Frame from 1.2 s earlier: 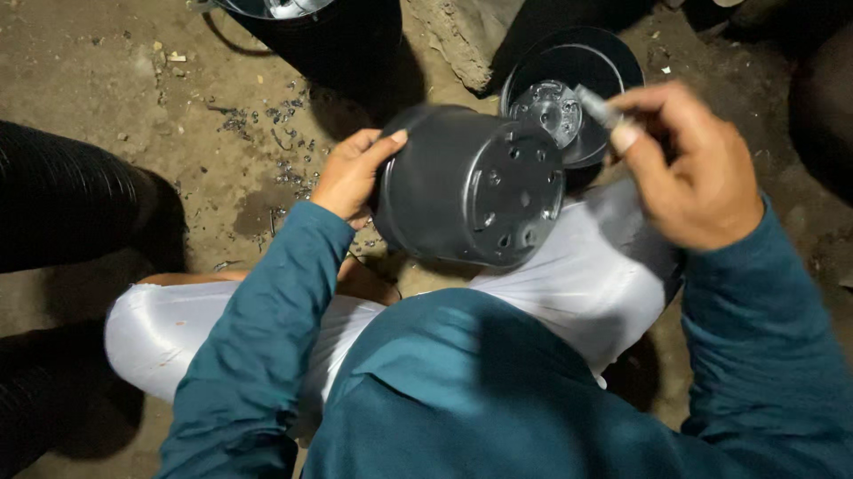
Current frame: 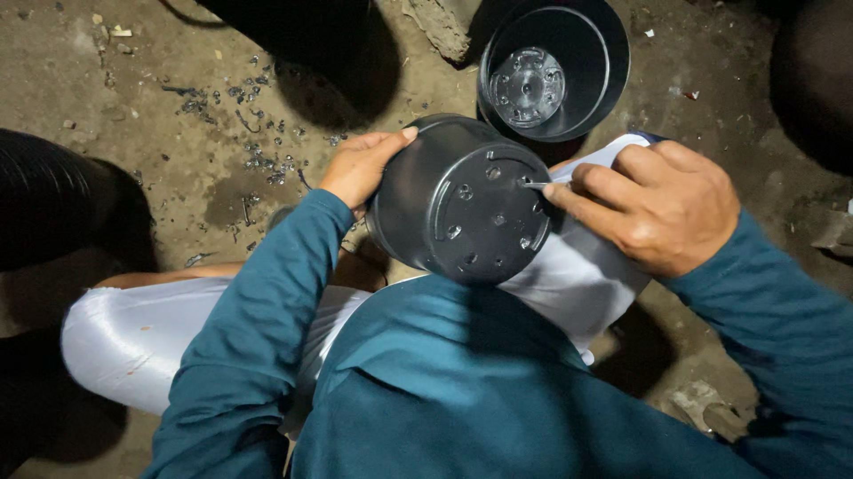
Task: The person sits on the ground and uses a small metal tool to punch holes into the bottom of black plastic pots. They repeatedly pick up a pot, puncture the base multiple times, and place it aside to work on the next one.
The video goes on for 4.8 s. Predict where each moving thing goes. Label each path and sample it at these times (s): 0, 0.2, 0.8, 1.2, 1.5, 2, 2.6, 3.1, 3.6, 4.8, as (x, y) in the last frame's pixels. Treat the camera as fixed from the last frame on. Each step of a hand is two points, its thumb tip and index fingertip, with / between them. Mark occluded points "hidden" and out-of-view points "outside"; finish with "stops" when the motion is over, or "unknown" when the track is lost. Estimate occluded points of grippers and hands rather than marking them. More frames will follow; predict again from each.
black plastic pot: (457, 198) (456, 197) (453, 198) (455, 196) (458, 197) (459, 197) (460, 193) (464, 190) (465, 178) (466, 182)
small metal blade tool: (544, 186) (547, 190) (533, 180) (553, 179) (548, 179) (547, 191) (568, 194) (571, 199) (573, 236) (511, 175)
left hand: (408, 133)/(413, 149) (407, 133)/(412, 151) (409, 135)/(412, 151) (407, 132)/(410, 151) (410, 133)/(411, 152) (414, 131)/(414, 150) (420, 130)/(414, 140) (421, 127)/(410, 137) (402, 157)/(384, 138) (401, 123)/(410, 139)
right hand: (593, 203)/(552, 180) (594, 198)/(559, 174) (585, 188)/(550, 170) (579, 182)/(578, 171) (581, 195)/(564, 176) (589, 191)/(553, 177) (590, 197)/(597, 191) (586, 210)/(600, 206) (587, 226)/(560, 258) (541, 193)/(524, 166)

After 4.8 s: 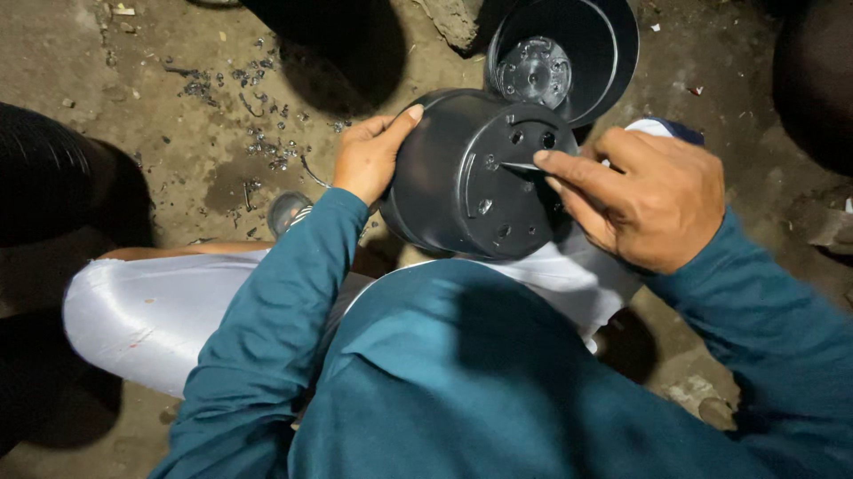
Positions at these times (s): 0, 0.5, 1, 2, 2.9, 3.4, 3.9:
black plastic pot: (476, 174) (475, 175) (479, 175) (455, 99) (410, 113) stops
small metal blade tool: (528, 166) (509, 161) (518, 163) (527, 239) (589, 139) (541, 153) (497, 190)
left hand: (414, 112)/(421, 129) (418, 114)/(421, 129) (425, 114)/(423, 130) (383, 124)/(342, 100) (286, 112)/(308, 111) (289, 114)/(315, 110) (303, 115)/(313, 112)
right hand: (557, 186)/(543, 158) (579, 180)/(525, 148) (570, 177)/(533, 137) (537, 229)/(524, 258) (561, 153)/(556, 169) (552, 169)/(540, 162) (515, 191)/(505, 201)

